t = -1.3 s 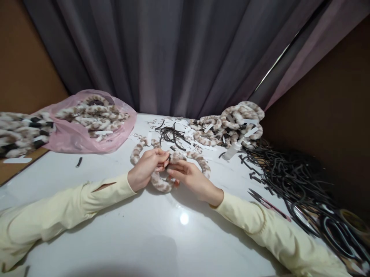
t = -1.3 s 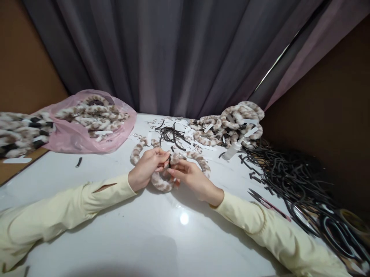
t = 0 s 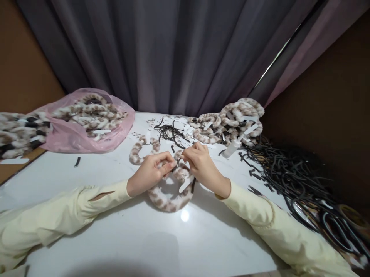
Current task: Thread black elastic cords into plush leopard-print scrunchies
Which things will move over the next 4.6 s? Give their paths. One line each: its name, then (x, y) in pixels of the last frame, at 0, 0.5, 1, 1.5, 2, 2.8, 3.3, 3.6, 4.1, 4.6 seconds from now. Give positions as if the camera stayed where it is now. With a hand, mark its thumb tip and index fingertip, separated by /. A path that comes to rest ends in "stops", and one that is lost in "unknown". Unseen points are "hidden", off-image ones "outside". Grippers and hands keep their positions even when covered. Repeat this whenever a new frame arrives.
plush leopard-print scrunchie: (171, 191) (171, 192) (168, 186) (165, 177) (165, 178) (165, 176) (168, 183) (170, 191) (172, 195) (164, 175)
black elastic cord: (176, 165) (176, 165) (172, 163) (167, 158) (169, 162) (167, 165) (171, 161) (175, 164) (177, 165) (168, 156)
left hand: (177, 162)/(173, 169) (175, 169)/(177, 167) (176, 159)/(170, 163) (170, 154)/(165, 158) (173, 155)/(166, 159) (169, 153)/(168, 152) (170, 156)/(169, 158) (174, 161)/(172, 163) (178, 165)/(174, 168) (170, 153)/(165, 156)
right hand: (185, 155)/(186, 163) (176, 161)/(181, 170) (182, 155)/(179, 155) (171, 170)/(173, 168) (171, 169)/(170, 173) (171, 175)/(173, 184) (175, 161)/(181, 166) (179, 151)/(185, 161) (178, 153)/(181, 159) (179, 171)/(171, 167)

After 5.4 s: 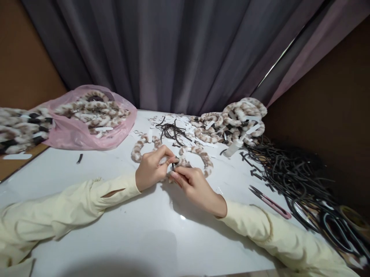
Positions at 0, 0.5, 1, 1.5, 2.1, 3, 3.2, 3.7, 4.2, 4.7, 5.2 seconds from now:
plush leopard-print scrunchie: (170, 173) (170, 178) (174, 185) (175, 186) (174, 193) (167, 181) (167, 179) (165, 173) (169, 181) (173, 190) (173, 189)
black elastic cord: (173, 166) (175, 164) (178, 164) (181, 163) (182, 170) (171, 159) (171, 157) (169, 154) (176, 158) (179, 168) (181, 167)
left hand: (173, 157)/(172, 161) (175, 155)/(172, 159) (177, 158)/(174, 165) (183, 162)/(178, 164) (180, 166)/(180, 170) (174, 158)/(170, 161) (171, 154)/(169, 159) (170, 152)/(167, 155) (174, 153)/(173, 157) (176, 164)/(176, 168) (177, 165)/(180, 163)
right hand: (173, 174)/(179, 187) (179, 169)/(180, 176) (185, 155)/(183, 160) (184, 154)/(183, 160) (177, 156)/(179, 164) (181, 170)/(171, 163) (181, 170)/(169, 163) (174, 174)/(166, 159) (171, 169)/(177, 180) (185, 159)/(190, 167) (180, 159)/(183, 167)

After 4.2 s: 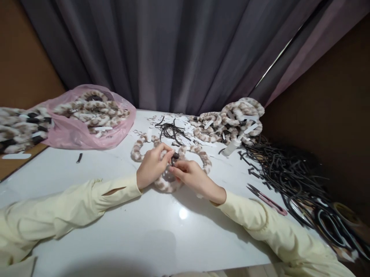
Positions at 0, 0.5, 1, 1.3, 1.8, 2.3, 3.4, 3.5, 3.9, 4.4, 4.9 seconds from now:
plush leopard-print scrunchie: (168, 179) (172, 188) (172, 187) (172, 188) (166, 176) (166, 171) (173, 180) (174, 181) (173, 180) stops
black elastic cord: (175, 157) (178, 166) (180, 166) (179, 165) (171, 154) (171, 154) (177, 161) (177, 161) (178, 160) stops
left hand: (174, 152)/(172, 156) (175, 163)/(175, 166) (177, 163)/(179, 161) (178, 162)/(178, 165) (171, 150)/(168, 154) (170, 150)/(167, 153) (175, 158)/(175, 161) (176, 158)/(175, 160) (175, 157)/(172, 157) (176, 159)/(174, 161) (178, 159)/(172, 168)
right hand: (170, 168)/(176, 179) (184, 158)/(189, 166) (179, 158)/(182, 166) (179, 157)/(180, 160) (180, 171)/(168, 159) (174, 166)/(169, 161) (185, 159)/(178, 162) (184, 157)/(178, 160) (178, 163)/(173, 160) (183, 162)/(175, 159) (182, 160)/(176, 159)

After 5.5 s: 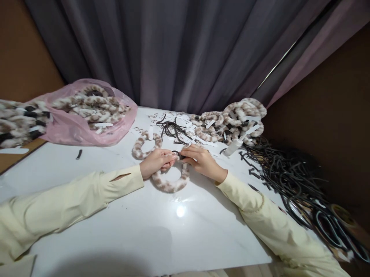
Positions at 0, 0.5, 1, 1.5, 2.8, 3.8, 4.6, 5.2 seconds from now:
plush leopard-print scrunchie: (171, 177) (171, 178) (172, 177) (174, 179) (176, 178) (181, 138) hidden hidden
plush leopard-print scrunchie: hidden hidden hidden hidden hidden hidden (167, 103) (167, 160)
black elastic cord: hidden hidden hidden hidden hidden hidden (193, 177) (180, 173)
left hand: (181, 155)/(173, 163) (182, 158)/(179, 161) (178, 157)/(176, 160) (177, 158)/(178, 158) (169, 162)/(175, 158) (194, 137)/(198, 128) (177, 90)/(174, 104) (176, 168)/(170, 166)
right hand: (182, 159)/(177, 155) (183, 157)/(178, 150) (180, 161)/(181, 140) (182, 161)/(181, 154) (180, 163)/(183, 163) (197, 136)/(197, 134) (217, 148)/(214, 147) (181, 180)/(183, 180)

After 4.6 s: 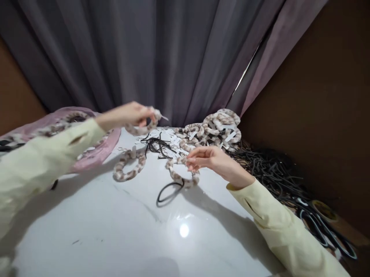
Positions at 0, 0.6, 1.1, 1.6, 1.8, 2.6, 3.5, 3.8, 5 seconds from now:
plush leopard-print scrunchie: (143, 123) (149, 178) (145, 174) (143, 174) (141, 177) (138, 192) (143, 190) (146, 189) (149, 184)
black elastic cord: (169, 193) (160, 191) (165, 189) (159, 181) (167, 189) (153, 187) (156, 184) (158, 183) (159, 180)
left hand: (151, 111)/(152, 123) (158, 185)/(153, 183) (158, 180)/(153, 177) (150, 164)/(149, 171) (151, 166)/(142, 171) (158, 180)/(153, 186) (160, 187)/(156, 187) (161, 188)/(158, 188) (158, 185)/(155, 191)
right hand: (189, 161)/(188, 161) (163, 197)/(166, 197) (175, 192)/(175, 189) (163, 194)/(169, 189) (176, 195)/(176, 197) (164, 182)/(156, 188) (160, 181)/(158, 186) (163, 182)/(158, 186) (162, 182)/(161, 179)

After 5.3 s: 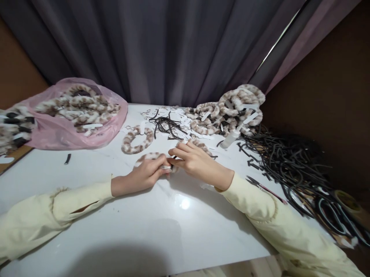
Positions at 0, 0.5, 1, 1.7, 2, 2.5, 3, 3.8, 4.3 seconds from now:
plush leopard-print scrunchie: (156, 163) (157, 164) (154, 167) (151, 170) (160, 164) (154, 162) (168, 172) (168, 170) (168, 166)
left hand: (169, 169)/(166, 172) (164, 177)/(173, 173) (168, 156)/(161, 161) (161, 162)/(157, 156) (165, 160)/(163, 160) (155, 167)/(165, 164) (162, 177)/(172, 175) (164, 172)/(165, 172) (170, 166)/(166, 167)
right hand: (173, 164)/(168, 161) (178, 166)/(165, 172) (179, 166)/(169, 167) (168, 170)/(165, 169) (162, 174)/(171, 179) (174, 172)/(179, 183) (173, 162)/(179, 171) (178, 171)/(174, 172) (179, 166)/(175, 167)

